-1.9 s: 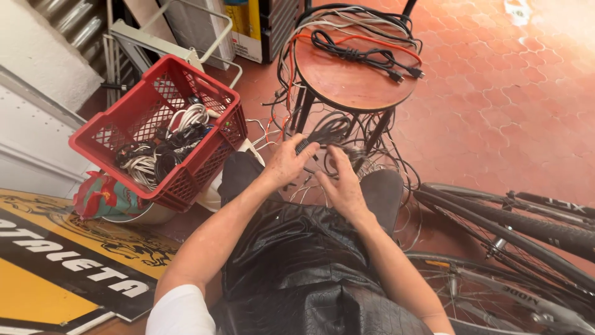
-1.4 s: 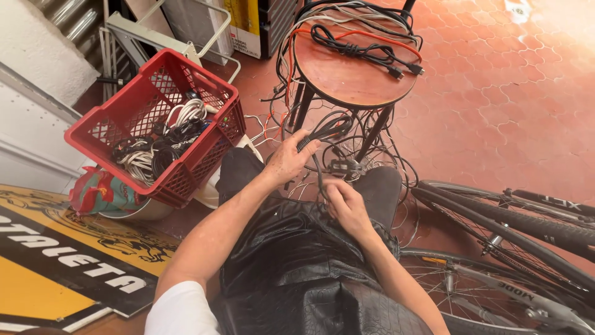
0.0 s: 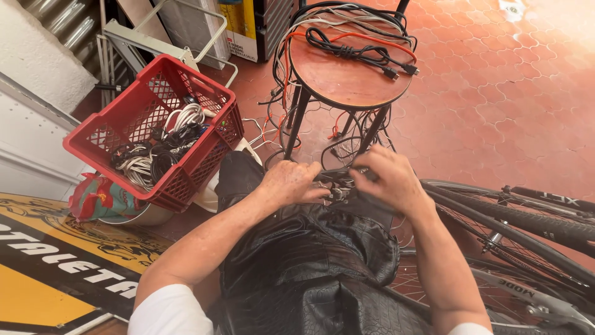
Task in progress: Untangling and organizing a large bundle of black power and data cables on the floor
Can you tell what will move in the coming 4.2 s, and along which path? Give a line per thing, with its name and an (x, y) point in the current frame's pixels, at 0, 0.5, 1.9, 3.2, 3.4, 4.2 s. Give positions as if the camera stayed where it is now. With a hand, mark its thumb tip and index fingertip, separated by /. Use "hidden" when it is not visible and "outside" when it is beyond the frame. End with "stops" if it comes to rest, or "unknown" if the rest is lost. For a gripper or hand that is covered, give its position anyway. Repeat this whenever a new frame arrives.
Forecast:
coiled black cable with metal connectors: (337, 179) (342, 188) (343, 164) (340, 160) (343, 167) (349, 199)
left hand: (326, 194)/(310, 176) (334, 199)/(318, 183) (334, 183)/(329, 147) (329, 170)/(320, 155) (332, 176)/(325, 159) (342, 206)/(340, 188)
right hand: (352, 171)/(355, 165) (342, 135)/(341, 136) (352, 199)/(337, 195) (366, 180)/(361, 171) (387, 190)/(383, 190) (339, 176)/(338, 173)

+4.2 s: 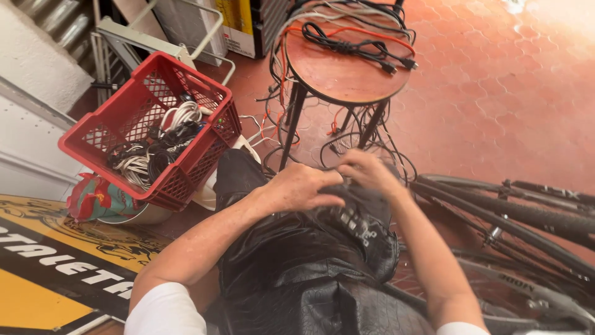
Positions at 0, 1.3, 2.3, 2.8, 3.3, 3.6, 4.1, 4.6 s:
coiled black cable with metal connectors: (348, 196) (338, 152) (340, 139) (343, 147) (341, 162) (341, 179) (348, 197) (339, 160)
left hand: (340, 204)/(338, 186) (325, 156)/(328, 155) (328, 140)/(330, 142) (336, 148)/(334, 141) (328, 169)/(327, 152) (331, 188)/(322, 171) (337, 206)/(331, 187) (337, 164)/(332, 153)
right hand: (337, 173)/(336, 171) (379, 168)/(380, 168) (341, 179)/(327, 173) (348, 175)/(335, 179) (367, 172)/(369, 165) (358, 141)/(360, 138) (328, 186)/(328, 187) (326, 208)/(313, 205)

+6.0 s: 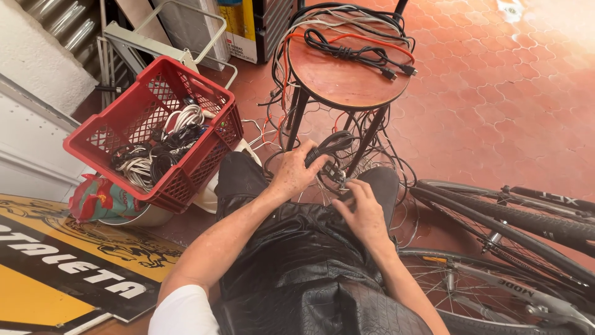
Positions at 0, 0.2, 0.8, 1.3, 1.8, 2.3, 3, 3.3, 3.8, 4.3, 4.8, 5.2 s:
coiled black cable with metal connectors: (328, 151) (327, 149) (334, 164) (337, 180) (345, 188) (348, 196) (335, 155) (339, 181) (342, 188) (345, 180) (340, 162) (334, 157)
left hand: (327, 157)/(319, 150) (326, 155)/(318, 151) (323, 168)/(319, 157) (329, 192)/(317, 181) (337, 194)/(323, 185) (341, 203)/(329, 190) (325, 160)/(325, 141) (330, 190)/(327, 168) (336, 196)/(320, 184) (338, 191)/(325, 177) (333, 167)/(336, 148) (329, 165)/(329, 148)
right hand: (330, 203)/(344, 185) (318, 209)/(330, 190) (351, 207)/(342, 209) (362, 168)/(345, 169) (390, 212)/(404, 166) (343, 159)/(348, 155) (377, 206)/(359, 214) (357, 206)/(342, 212) (364, 144)/(330, 145) (343, 167)/(340, 158) (333, 195)/(317, 207) (340, 199)/(331, 195)

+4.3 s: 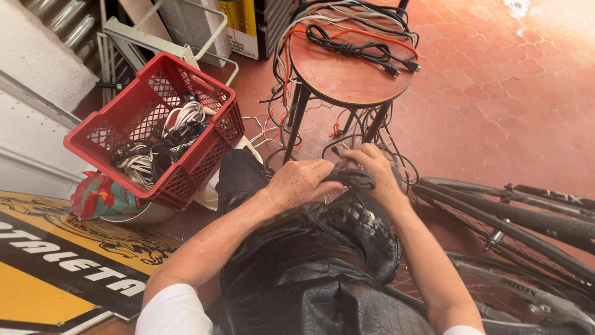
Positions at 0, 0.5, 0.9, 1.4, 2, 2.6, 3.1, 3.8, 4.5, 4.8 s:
coiled black cable with metal connectors: (348, 178) (342, 159) (336, 154) (340, 159) (349, 184) (356, 191) (354, 173) (352, 178) (347, 179) (358, 197)
left hand: (341, 188)/(327, 174) (336, 165)/(338, 145) (332, 162)/(331, 145) (331, 172)/(324, 154) (344, 185)/(335, 176) (350, 198)/(353, 173) (351, 183)/(353, 159) (345, 187)/(349, 162) (340, 193)/(343, 166) (352, 205)/(359, 178)
right hand: (346, 164)/(343, 155) (335, 193)/(319, 204) (342, 197)/(333, 192) (341, 175)/(329, 177) (340, 169)/(336, 164) (344, 169)/(340, 172) (405, 179)/(359, 154) (365, 186)/(364, 155) (369, 179)/(360, 157) (365, 171)/(367, 145)

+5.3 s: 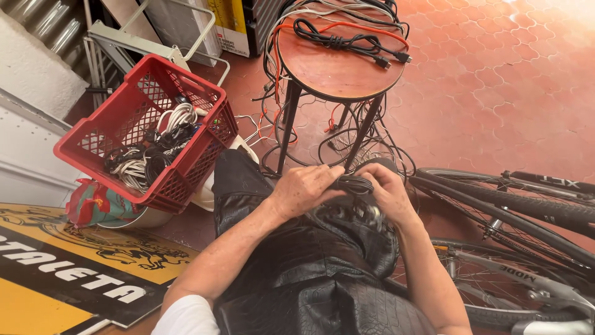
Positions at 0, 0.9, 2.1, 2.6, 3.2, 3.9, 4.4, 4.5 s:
coiled black cable with metal connectors: (350, 184) (346, 180) (344, 173) (346, 179) (349, 184) stops
left hand: (344, 194)/(344, 166) (342, 190)/(344, 163) (330, 177)/(334, 157) (336, 186)/(336, 171) (334, 185)/(336, 176) (331, 181)/(335, 172) (331, 186)/(337, 174) (331, 187)/(339, 176)
right hand: (362, 172)/(356, 173) (369, 165)/(353, 177) (350, 178)/(344, 168) (349, 183)/(349, 162) (348, 188)/(343, 174) (346, 188)/(347, 177) (347, 190)/(353, 181) (347, 193)/(354, 185)

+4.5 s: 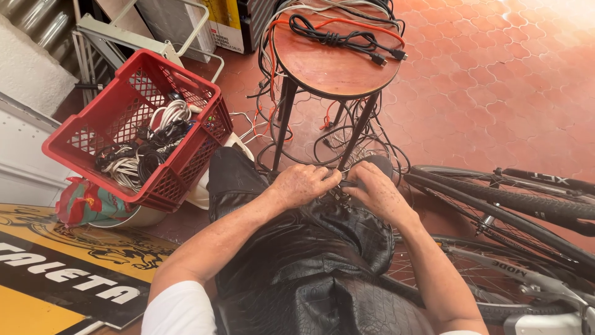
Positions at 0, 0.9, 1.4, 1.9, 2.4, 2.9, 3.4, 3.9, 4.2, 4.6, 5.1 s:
coiled black cable with metal connectors: (344, 184) (341, 185) (340, 186) (336, 192) (329, 194) (338, 183) (332, 181) (334, 179) (334, 174) (334, 170) (339, 166)
left hand: (327, 186)/(335, 175) (328, 193)/(336, 177) (330, 194)/(337, 178) (327, 195)/(337, 180) (327, 200)/(334, 187) (349, 177)/(339, 180) (348, 196)/(330, 186) (340, 186)/(324, 176) (340, 187)/(322, 175) (328, 182)/(324, 162) (334, 178)/(325, 159)
right hand: (343, 192)/(350, 184) (353, 176)/(351, 182) (353, 177)/(344, 187) (353, 190)/(338, 185) (340, 196)/(337, 196) (355, 185)/(352, 183) (342, 183)/(342, 180) (334, 172)/(334, 170) (337, 157)/(334, 157) (339, 152)/(337, 151) (360, 147)/(349, 158)

